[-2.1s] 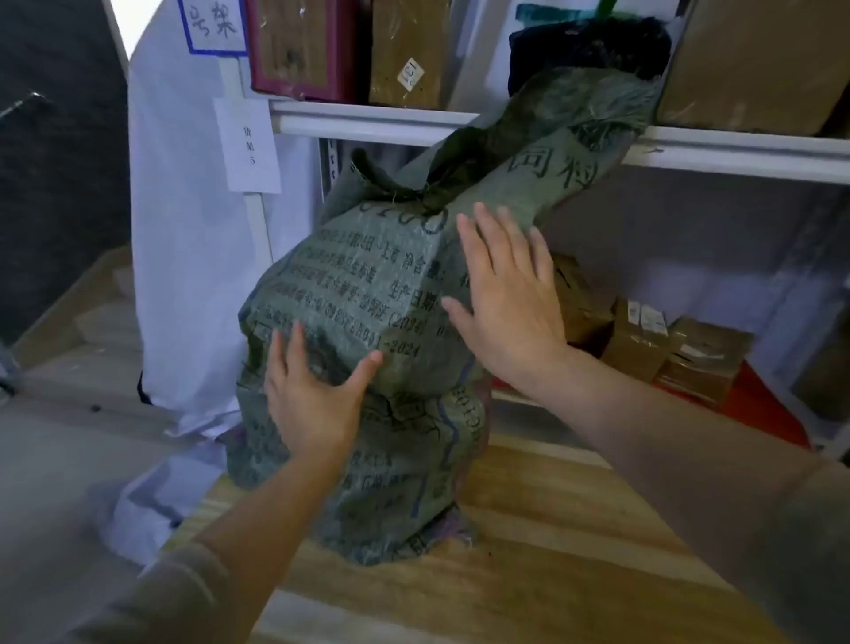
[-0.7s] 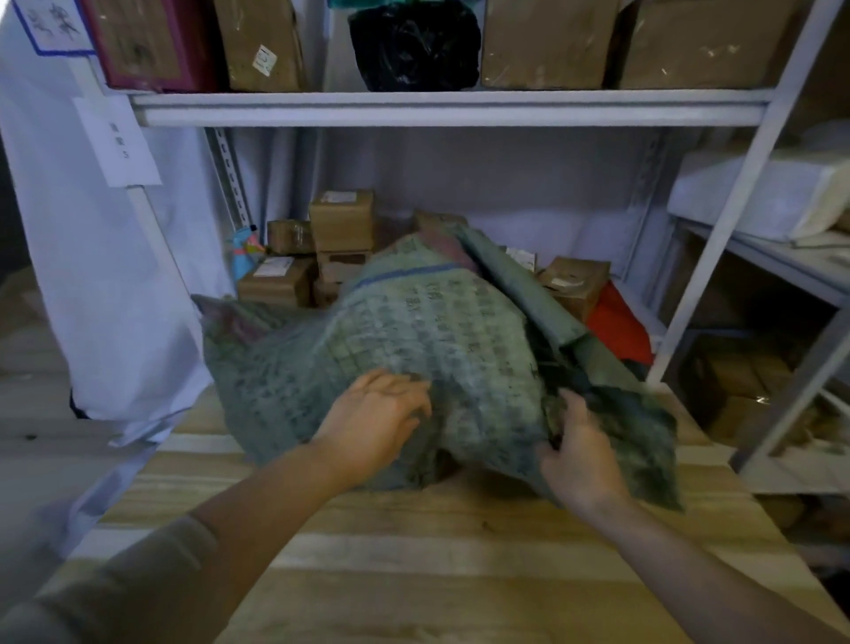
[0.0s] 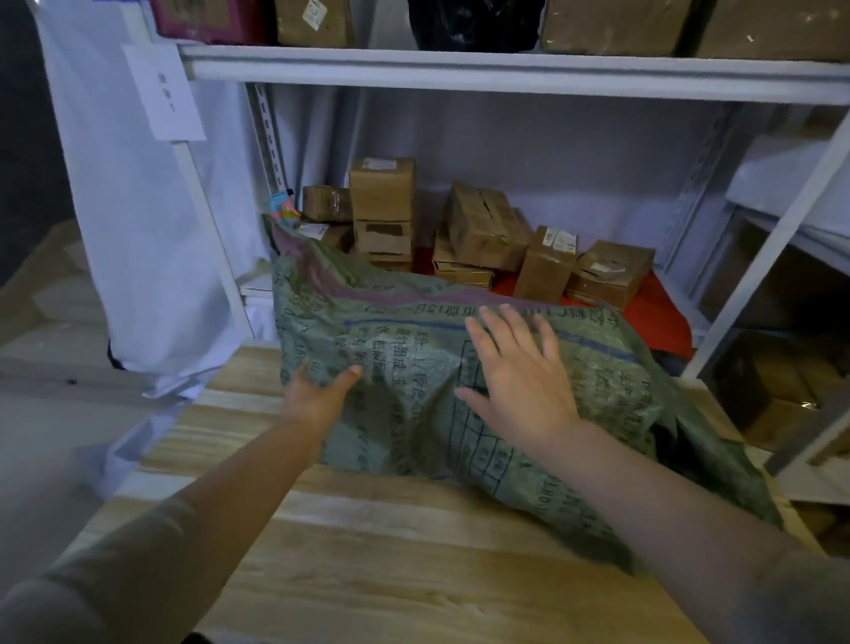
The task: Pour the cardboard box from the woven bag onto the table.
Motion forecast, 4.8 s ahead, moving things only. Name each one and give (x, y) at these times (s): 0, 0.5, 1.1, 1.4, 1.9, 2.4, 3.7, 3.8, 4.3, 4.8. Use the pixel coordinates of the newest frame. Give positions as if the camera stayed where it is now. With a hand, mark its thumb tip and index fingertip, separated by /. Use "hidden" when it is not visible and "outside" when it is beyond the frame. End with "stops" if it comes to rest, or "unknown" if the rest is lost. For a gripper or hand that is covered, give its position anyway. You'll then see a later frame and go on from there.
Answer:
green woven bag: (478, 405) (460, 402) (418, 397) (368, 383) (383, 355) (391, 340) (587, 435) (590, 438) (596, 436) (593, 409)
left hand: (357, 361)/(308, 361) (308, 336)/(264, 350) (295, 277)/(299, 282) (286, 244)/(280, 232) (264, 366)/(270, 347) (226, 191)/(229, 200) (725, 260)/(718, 268) (735, 273)/(729, 279) (651, 277)/(684, 218) (500, 269)/(486, 271)
right hand: (451, 379)/(471, 305) (535, 406)/(530, 391) (338, 318)/(377, 259) (347, 247)/(357, 266) (353, 170)/(363, 205) (412, 110)/(420, 146) (726, 308)/(765, 301) (738, 320)/(774, 314) (704, 268)/(696, 252) (696, 163)/(682, 142)

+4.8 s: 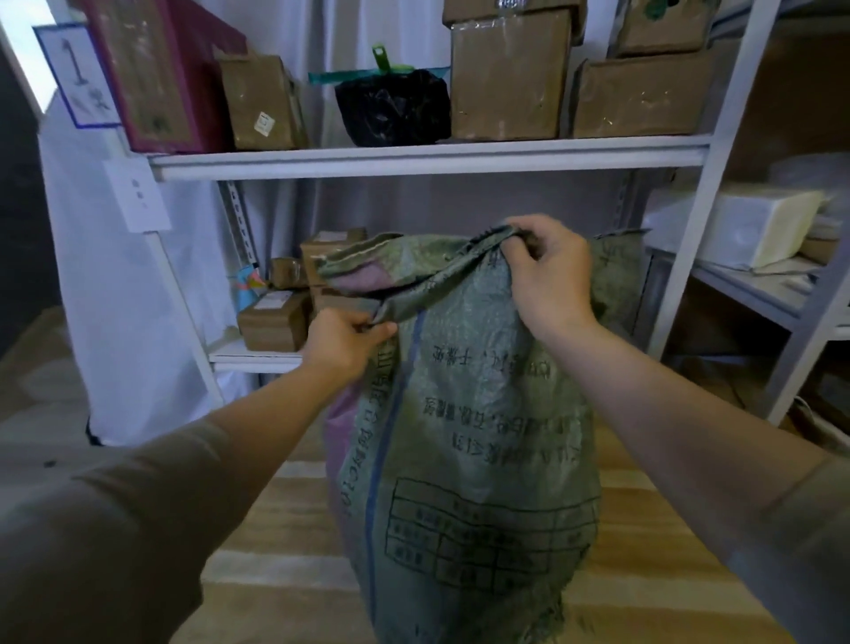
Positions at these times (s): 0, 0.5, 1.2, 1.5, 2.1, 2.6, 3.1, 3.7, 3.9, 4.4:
green woven bag: (471, 438) (463, 419) (458, 400) (461, 343) (431, 346) (436, 367) (426, 374) (420, 360) (415, 342) (404, 364)
left hand: (393, 324)/(384, 326) (393, 289)/(389, 289) (369, 276)/(366, 282) (367, 219)/(357, 227) (355, 211)/(355, 219) (351, 249)/(354, 249) (379, 227)/(351, 255) (334, 213)/(327, 234) (310, 181)/(312, 186) (292, 227)/(301, 231)
right hand: (511, 234)/(500, 219) (531, 359)/(555, 368) (541, 302)/(530, 307) (539, 223)/(530, 230) (520, 229)/(514, 236) (509, 269)/(533, 282) (485, 263)/(491, 270) (499, 249)/(498, 255) (500, 188)/(495, 193) (452, 198)/(491, 224)

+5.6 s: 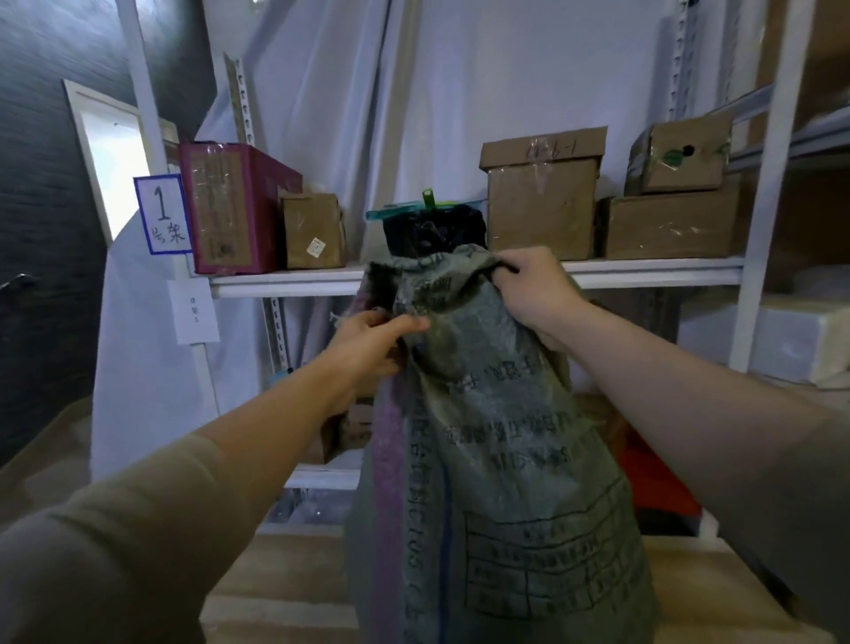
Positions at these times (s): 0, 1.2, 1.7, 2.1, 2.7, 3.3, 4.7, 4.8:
green woven bag: (491, 465) (440, 426) (425, 463) (443, 487) (470, 513) (480, 501) (406, 408) (404, 408)
left hand: (431, 323)/(420, 320) (322, 250)/(337, 241) (360, 298)/(361, 294) (413, 342)/(410, 332) (404, 420)/(346, 359) (476, 422)/(418, 330) (343, 292)/(349, 271) (341, 296)/(352, 280)
right hand: (494, 268)/(476, 284) (450, 343)/(453, 341) (436, 471)/(491, 391) (447, 379)/(492, 294) (512, 360)/(515, 365) (543, 372)/(530, 374) (475, 380)/(466, 383) (474, 381)/(463, 381)

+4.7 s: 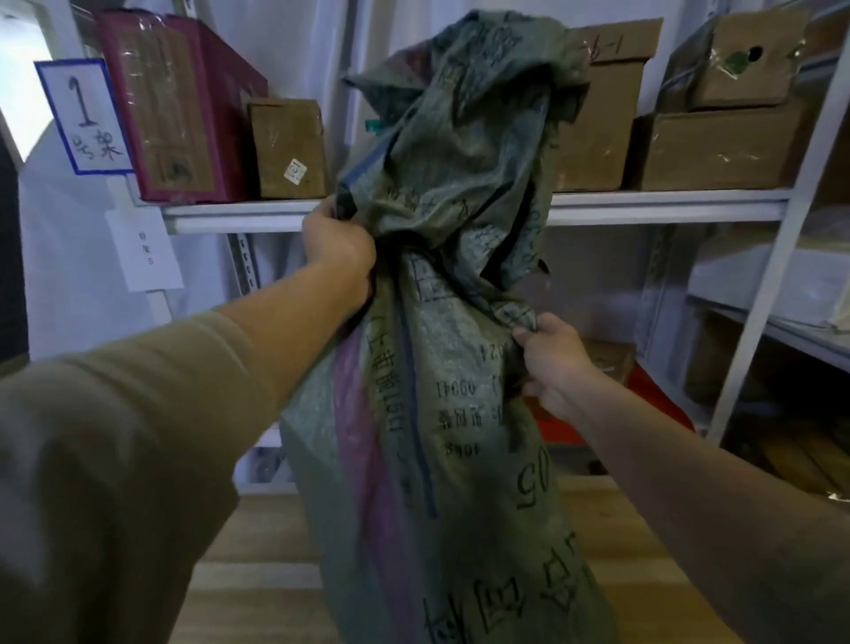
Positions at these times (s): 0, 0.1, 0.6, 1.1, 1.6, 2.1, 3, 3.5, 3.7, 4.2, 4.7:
green woven bag: (438, 365) (434, 365) (443, 385) (475, 318) (504, 366) (504, 428) (472, 446) (471, 411) (446, 401) (442, 448) (447, 452)
left hand: (353, 220)/(361, 192) (351, 226)/(363, 206) (360, 257)/(378, 238) (412, 194)/(424, 180) (455, 240)/(447, 243) (496, 293)/(479, 301) (442, 368)/(426, 339) (389, 278)/(411, 266) (395, 247)/(417, 238) (419, 247)/(449, 291) (452, 244)/(459, 291)
right hand: (517, 330)/(510, 334) (516, 331)/(504, 332) (534, 328)/(528, 323) (570, 269)/(558, 252) (649, 265)/(674, 254) (529, 360)/(530, 261) (526, 313)/(541, 325) (524, 286)/(526, 271) (519, 266)/(517, 252) (458, 307)/(473, 305) (466, 309)/(483, 310)

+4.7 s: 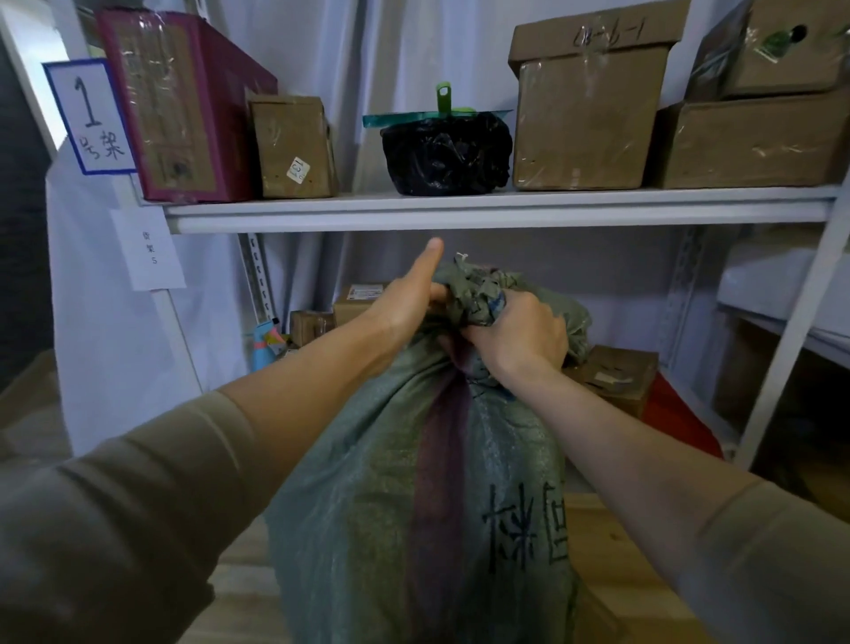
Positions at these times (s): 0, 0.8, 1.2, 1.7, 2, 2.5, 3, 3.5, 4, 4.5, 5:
green woven bag: (432, 471) (436, 459) (436, 439) (442, 428) (436, 430) (375, 387) (366, 392) (394, 407) (396, 421) (389, 441) (393, 439)
left hand: (441, 246)/(453, 296) (356, 302)/(342, 293) (367, 333)/(356, 299) (364, 319)/(360, 305) (328, 302)/(330, 309) (311, 195)/(316, 204) (315, 178)/(324, 183) (359, 224)/(358, 233) (424, 246)/(422, 249) (439, 277)/(442, 275) (366, 381)/(347, 310)
right hand: (459, 316)/(477, 317) (485, 286)/(505, 271) (465, 282)/(484, 259) (470, 298)/(476, 269) (437, 300)/(451, 274) (446, 255)/(456, 224) (451, 261)/(466, 242) (481, 257)/(492, 242) (477, 275)/(503, 248) (420, 291)/(472, 276) (445, 263)/(475, 256)

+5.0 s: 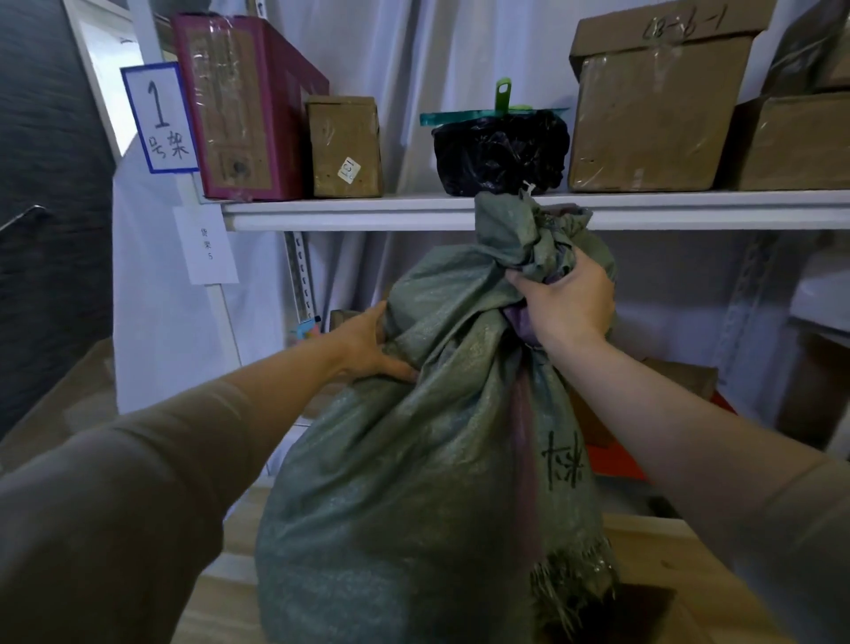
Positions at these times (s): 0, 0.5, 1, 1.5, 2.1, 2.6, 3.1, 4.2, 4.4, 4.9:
green woven bag: (445, 445) (451, 416) (463, 436) (466, 410) (486, 395) (494, 370) (492, 383) (555, 347) (546, 352) (559, 327)
left hand: (418, 383)/(398, 310) (476, 285)/(450, 288) (465, 329)/(453, 337) (451, 325)/(440, 342) (480, 310)/(467, 325) (481, 281)/(480, 299) (465, 311)/(463, 320) (552, 290)/(536, 281) (539, 349)/(534, 322) (503, 255)/(519, 271)
right hand: (506, 264)/(537, 257) (561, 221)/(600, 208) (556, 263)/(590, 242) (571, 243)/(607, 223) (611, 242)/(655, 224) (609, 206)/(663, 189) (568, 185)/(617, 156) (706, 151)/(770, 139) (712, 151)/(763, 142) (623, 259)/(670, 205)

